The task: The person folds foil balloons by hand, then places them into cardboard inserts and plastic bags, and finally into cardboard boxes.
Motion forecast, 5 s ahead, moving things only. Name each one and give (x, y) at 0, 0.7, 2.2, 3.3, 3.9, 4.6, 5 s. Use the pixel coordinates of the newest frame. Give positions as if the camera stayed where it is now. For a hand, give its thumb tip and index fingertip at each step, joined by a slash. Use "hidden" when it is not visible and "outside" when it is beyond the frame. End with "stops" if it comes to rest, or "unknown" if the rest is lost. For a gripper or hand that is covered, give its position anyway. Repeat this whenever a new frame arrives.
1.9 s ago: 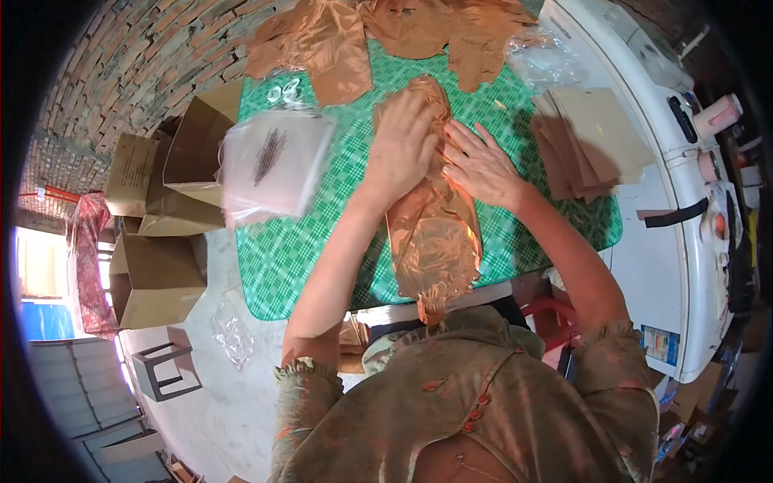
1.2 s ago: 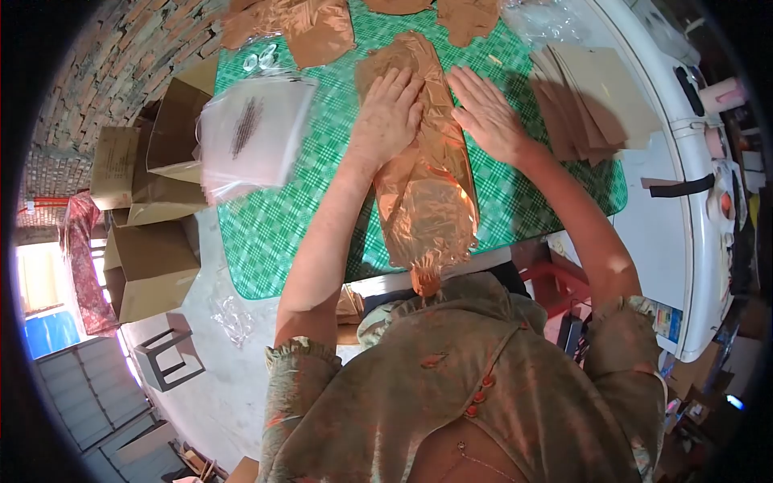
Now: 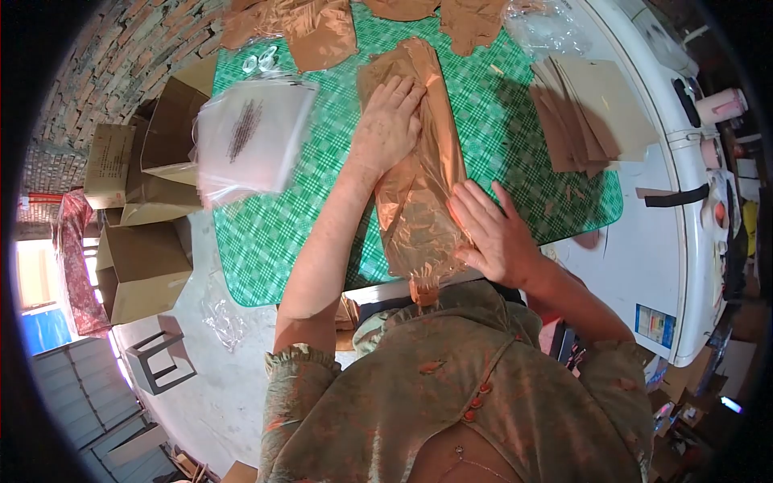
right hand: (463, 255)/(458, 199) (432, 157)/(431, 108) (466, 284)/(455, 232) (455, 268)/(443, 252) (457, 249)/(444, 238) (468, 204)/(448, 183) (447, 172)/(427, 158)

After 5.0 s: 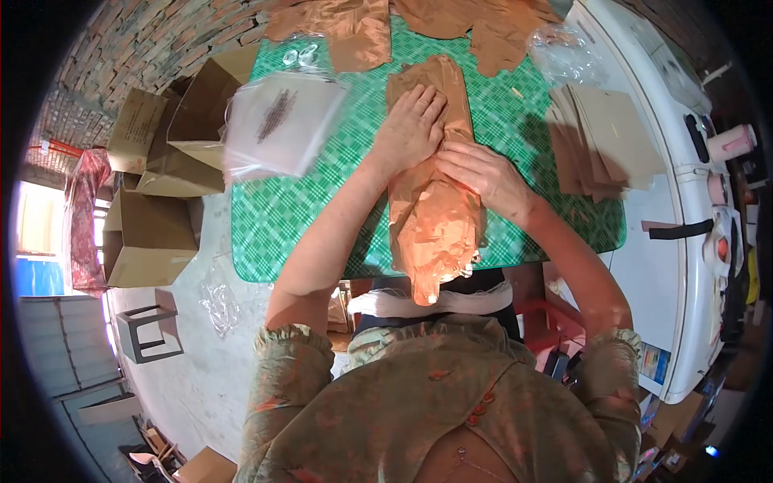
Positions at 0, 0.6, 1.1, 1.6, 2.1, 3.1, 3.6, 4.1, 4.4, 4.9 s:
copper foil balloon: (434, 171) (430, 190) (430, 194) (433, 187) (430, 117) (422, 126) stops
left hand: (439, 123)/(440, 95) (440, 153)/(448, 119) (413, 195)/(426, 175) (402, 192)/(414, 168) (396, 162)/(391, 134) (383, 164)/(376, 161) (443, 189)/(442, 136) (446, 192)/(443, 142) (446, 192)/(448, 146) (448, 194)/(452, 150)
right hand: (459, 179)/(442, 162) (454, 210)/(441, 195) (455, 215)/(441, 198) (458, 204)/(445, 183) (445, 139)/(441, 146) (441, 139)/(444, 150) (445, 137)/(444, 147) (470, 149)/(475, 143) (470, 160)/(481, 150) (463, 154)/(477, 156)

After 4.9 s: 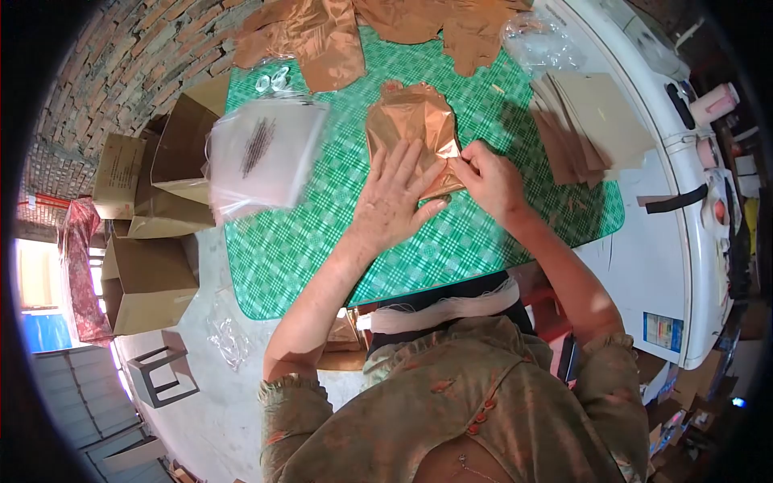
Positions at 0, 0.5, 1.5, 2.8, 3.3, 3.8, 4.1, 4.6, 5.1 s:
copper foil balloon: (414, 140) (417, 139) (413, 137) (420, 142) (412, 136) (415, 136) (414, 139) (414, 138) (399, 105)
left hand: (444, 205)/(442, 159) (445, 204)/(445, 160) (431, 192)/(432, 157) (404, 126)/(394, 91) (428, 184)/(420, 146) (427, 186)/(422, 149) unknown
right hand: (453, 162)/(468, 161) (435, 110)/(450, 119) (442, 234)/(453, 171) (439, 231)/(453, 170) (445, 204)/(453, 153) (444, 130)/(442, 96) (434, 112)/(443, 88) (422, 105)/(436, 104) (451, 130)/(446, 106)

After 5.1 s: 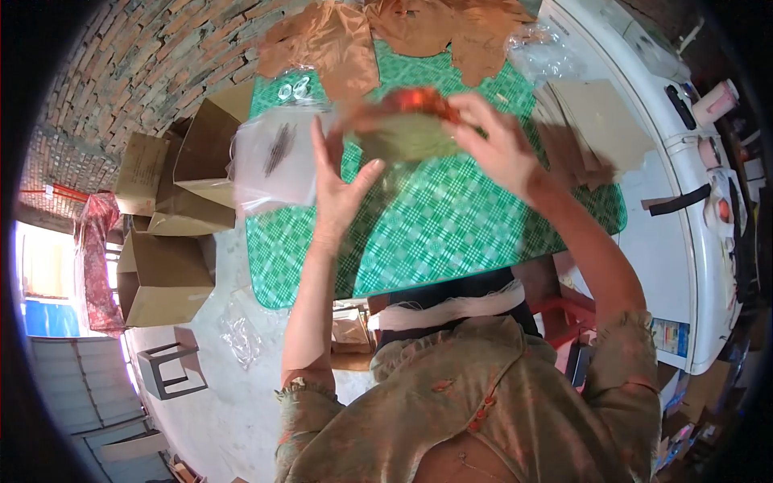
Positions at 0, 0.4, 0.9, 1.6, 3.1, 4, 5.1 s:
copper foil balloon: (405, 111) (444, 223) (451, 226) (447, 225) (442, 248) (436, 218) (436, 214)
left hand: (385, 165)/(328, 118) (404, 293)/(428, 257) (451, 212)/(460, 173) (454, 218)/(457, 178) (440, 215)/(440, 179) (418, 262)/(412, 253) (452, 274)/(449, 223)
right hand: (451, 133)/(446, 111) (498, 259)/(483, 249) (488, 248)/(489, 206) (475, 234)/(476, 183) (478, 277)/(467, 266) (480, 241)/(480, 232) (477, 222)/(479, 211)

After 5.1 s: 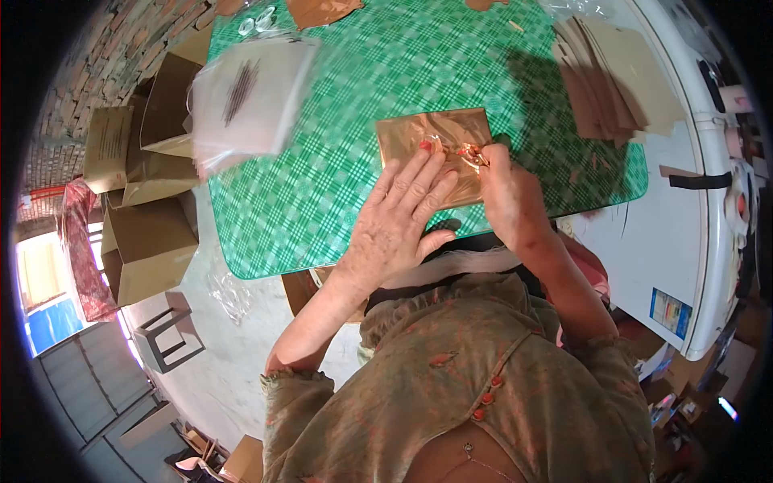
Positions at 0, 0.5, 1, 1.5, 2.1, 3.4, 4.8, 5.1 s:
copper foil balloon: (436, 159) (442, 159) (441, 158) (439, 159) (437, 163) (432, 176) (450, 195) (449, 195)
right hand: (485, 170)/(488, 157) (495, 189)/(513, 158) (503, 193)/(510, 175) (447, 236)/(461, 167) (446, 236)/(455, 170) (469, 247)/(461, 209) (652, 112)/(650, 90) (643, 97)/(645, 79)

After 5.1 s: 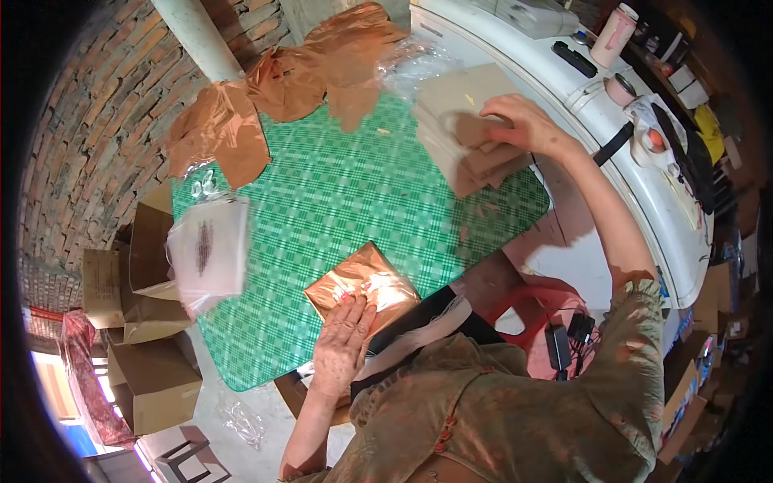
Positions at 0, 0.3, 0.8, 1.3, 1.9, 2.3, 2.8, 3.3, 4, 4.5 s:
copper foil balloon: (362, 292) (363, 292) (362, 293) (361, 294) (362, 304) (358, 310) (355, 308) (357, 309) (353, 316) (344, 309)
cardboard insert sheet: (477, 105) (479, 109) (477, 107) (483, 107) (311, 214) (295, 238) (318, 238) stops
small white ribbon coil: (209, 187) (209, 187) (209, 187) (209, 187) (209, 187) (209, 187) (209, 187) (209, 187) (238, 195) (315, 233)
left hand: (366, 336)/(372, 307) (367, 336)/(372, 307) (367, 336)/(371, 308) (366, 336)/(370, 309) (364, 338)/(369, 317) (359, 342)/(365, 319) (359, 344)/(364, 319) (359, 347)/(365, 320) (355, 350)/(357, 325) (317, 331)/(333, 315)
right hand: (491, 132)/(489, 114) (459, 144)/(478, 116) (471, 141)/(480, 115) (477, 141)/(476, 139) (326, 251)/(320, 251) (294, 289)/(294, 277) (303, 208)/(301, 206) (235, 182)/(240, 177) (245, 194)/(243, 192) (315, 206)/(308, 204)

